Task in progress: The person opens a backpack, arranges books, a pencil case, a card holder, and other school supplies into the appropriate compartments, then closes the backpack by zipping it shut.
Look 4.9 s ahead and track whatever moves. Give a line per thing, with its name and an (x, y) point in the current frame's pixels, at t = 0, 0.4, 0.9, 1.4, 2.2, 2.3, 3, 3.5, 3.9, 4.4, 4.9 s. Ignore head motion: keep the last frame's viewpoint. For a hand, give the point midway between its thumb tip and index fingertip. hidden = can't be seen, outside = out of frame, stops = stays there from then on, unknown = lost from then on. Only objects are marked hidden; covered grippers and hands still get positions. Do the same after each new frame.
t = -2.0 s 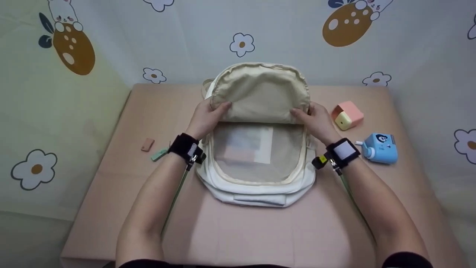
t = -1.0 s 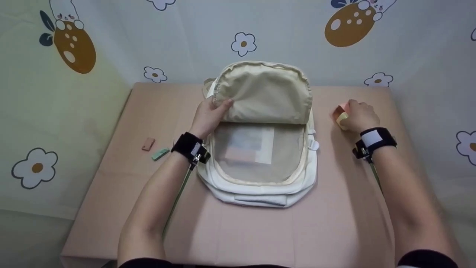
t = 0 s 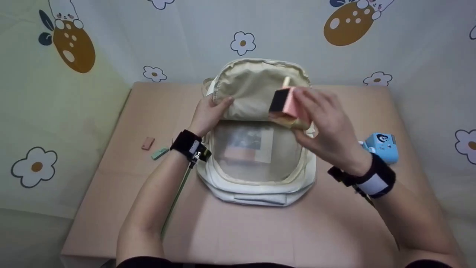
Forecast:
pink and yellow pencil sharpener: (289, 107) (240, 142) (230, 134) (227, 130) (226, 129) (226, 129) stops
blue cartoon pencil sharpener: (382, 147) (382, 147) (382, 147) (382, 147) (382, 147) (382, 147) (382, 147) (375, 146) (377, 144) (379, 136) (321, 124)
right hand: (293, 112) (240, 145) (230, 135) (229, 133) (229, 132) (229, 134) (303, 126) (376, 137) (375, 148) (377, 137) (319, 125)

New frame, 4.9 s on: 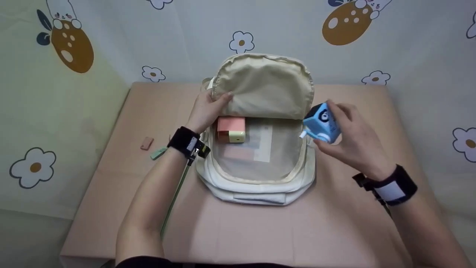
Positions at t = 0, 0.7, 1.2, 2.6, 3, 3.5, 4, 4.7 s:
blue cartoon pencil sharpener: (321, 124) (265, 137) (262, 133) (259, 146) hidden hidden hidden hidden
left hand: (228, 97) (227, 98) (228, 97) (226, 124) (222, 148) (216, 167) (220, 171) (213, 143)
right hand: (319, 125) (261, 141) (259, 139) (291, 142) (277, 168) (274, 176) (270, 177) (239, 166)

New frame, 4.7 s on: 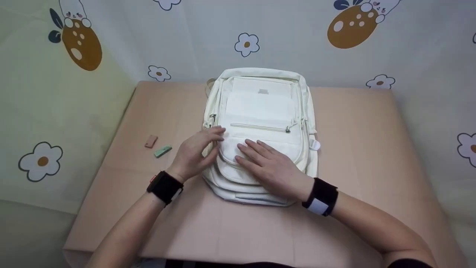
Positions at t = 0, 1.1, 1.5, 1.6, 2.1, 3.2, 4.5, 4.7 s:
left hand: (217, 143) (209, 119) (207, 125) (207, 127) (207, 128) (206, 134) (207, 146) (206, 147)
right hand: (242, 166) (232, 164) (233, 164) (232, 164) (231, 164) (230, 164) (239, 173) (239, 174)

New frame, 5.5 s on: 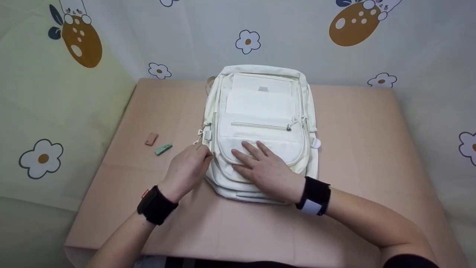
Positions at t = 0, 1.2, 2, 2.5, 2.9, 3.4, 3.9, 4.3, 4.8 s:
left hand: (208, 159) (207, 159) (210, 166) (210, 161) (209, 170) (226, 185) (225, 187) (225, 188) (238, 192)
right hand: (239, 172) (260, 177) (257, 180) (233, 174) (233, 172) (232, 172) (260, 166) (280, 180) (280, 180)

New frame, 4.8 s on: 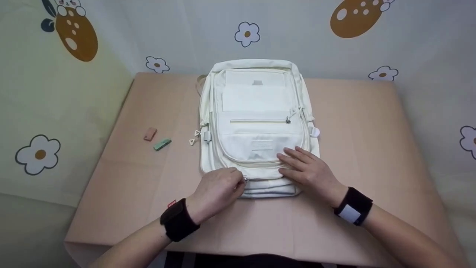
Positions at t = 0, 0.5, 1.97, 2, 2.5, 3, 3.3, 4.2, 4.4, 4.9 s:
left hand: (239, 186) (253, 186) (238, 173) (238, 173) (232, 171) (260, 177) (274, 176) (270, 176) stops
right hand: (281, 174) (281, 174) (290, 176) (292, 175) (306, 171) (304, 170) (305, 171) (310, 141) (310, 136) (308, 121)

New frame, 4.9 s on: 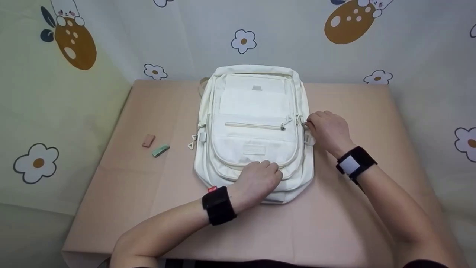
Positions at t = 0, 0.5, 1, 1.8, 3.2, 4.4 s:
left hand: (268, 180) (268, 180) (268, 180) (270, 160) (251, 163) (247, 161)
right hand: (306, 126) (303, 118) (301, 121) (296, 130) (303, 154) (284, 174)

